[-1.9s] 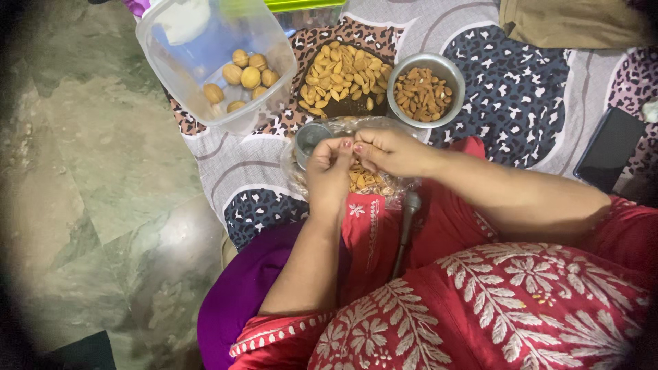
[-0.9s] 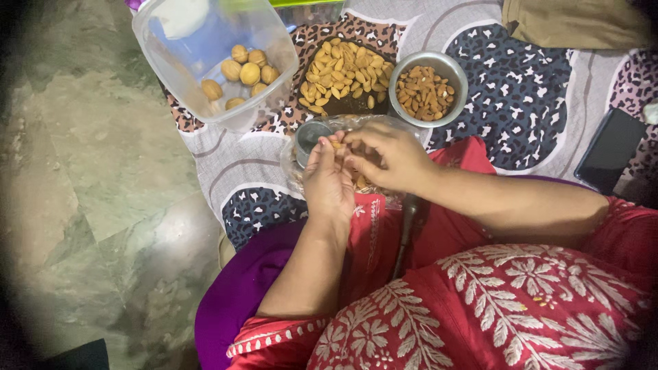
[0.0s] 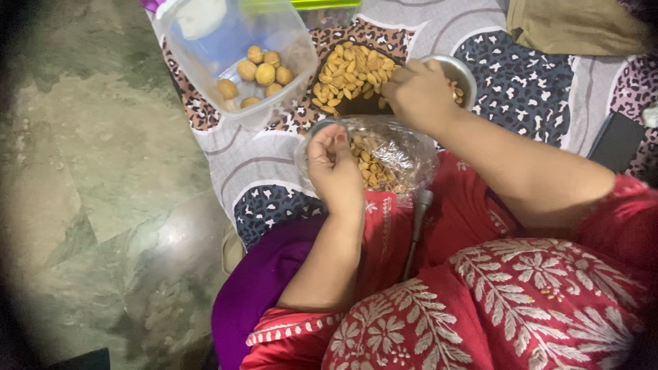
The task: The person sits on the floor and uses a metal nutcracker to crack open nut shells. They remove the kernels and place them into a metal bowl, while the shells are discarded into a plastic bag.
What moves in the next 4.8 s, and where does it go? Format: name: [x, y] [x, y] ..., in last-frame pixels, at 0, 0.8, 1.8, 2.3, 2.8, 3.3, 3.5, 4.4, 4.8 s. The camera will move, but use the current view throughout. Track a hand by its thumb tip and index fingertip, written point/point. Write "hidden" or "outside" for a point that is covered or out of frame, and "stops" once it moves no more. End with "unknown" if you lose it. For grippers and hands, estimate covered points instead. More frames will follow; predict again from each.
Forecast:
almond in tan shell: hidden [389, 129] [384, 143] [381, 136] [381, 146] hidden hidden hidden [374, 142]
left hand: [341, 135]/[337, 128] [384, 138]/[380, 124] [377, 147]/[377, 142] [375, 141]/[373, 132] [377, 144]/[375, 137] [374, 148]/[377, 145] [370, 147]/[373, 148] [370, 138]/[373, 131] [365, 141]/[374, 132]
right hand: [391, 97]/[388, 94] [395, 137]/[385, 125] [390, 147]/[394, 139] [388, 142]/[383, 128] [387, 147]/[392, 137] [386, 152]/[387, 140] [382, 162]/[382, 147] [384, 138]/[373, 143] [383, 145]/[375, 133]

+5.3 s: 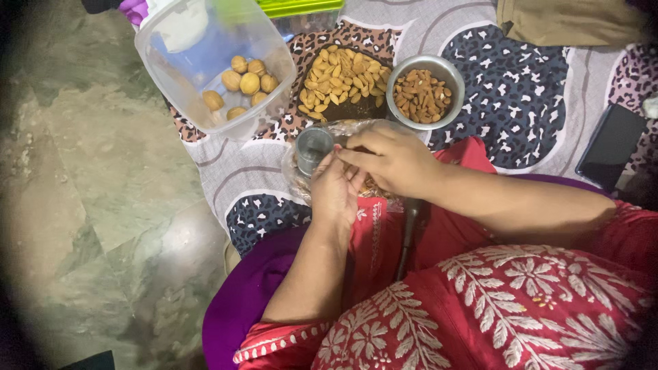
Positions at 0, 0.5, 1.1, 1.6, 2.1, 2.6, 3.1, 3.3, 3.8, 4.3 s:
right hand: [367, 165]/[342, 152] [361, 152]/[356, 137] [358, 158]/[358, 151] [358, 154]/[356, 146] [358, 157]/[361, 150] [352, 155]/[356, 149] [355, 147]/[354, 154] [357, 147]/[351, 154] [348, 147]/[347, 149] [355, 146]/[352, 148]

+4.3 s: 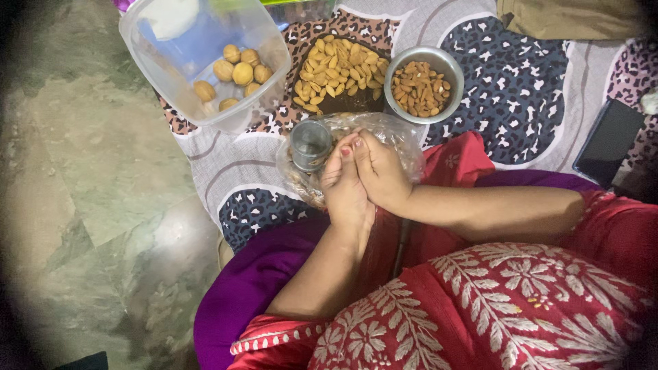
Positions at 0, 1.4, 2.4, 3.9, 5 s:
left hand: [346, 147]/[357, 134] [340, 143]/[344, 135] [348, 142]/[353, 133] [333, 139]/[335, 128] [350, 136]/[353, 135]
right hand: [357, 143]/[353, 145] [353, 149]/[348, 131] [373, 81]/[370, 78] [359, 83]/[359, 66] [363, 151]/[352, 137]

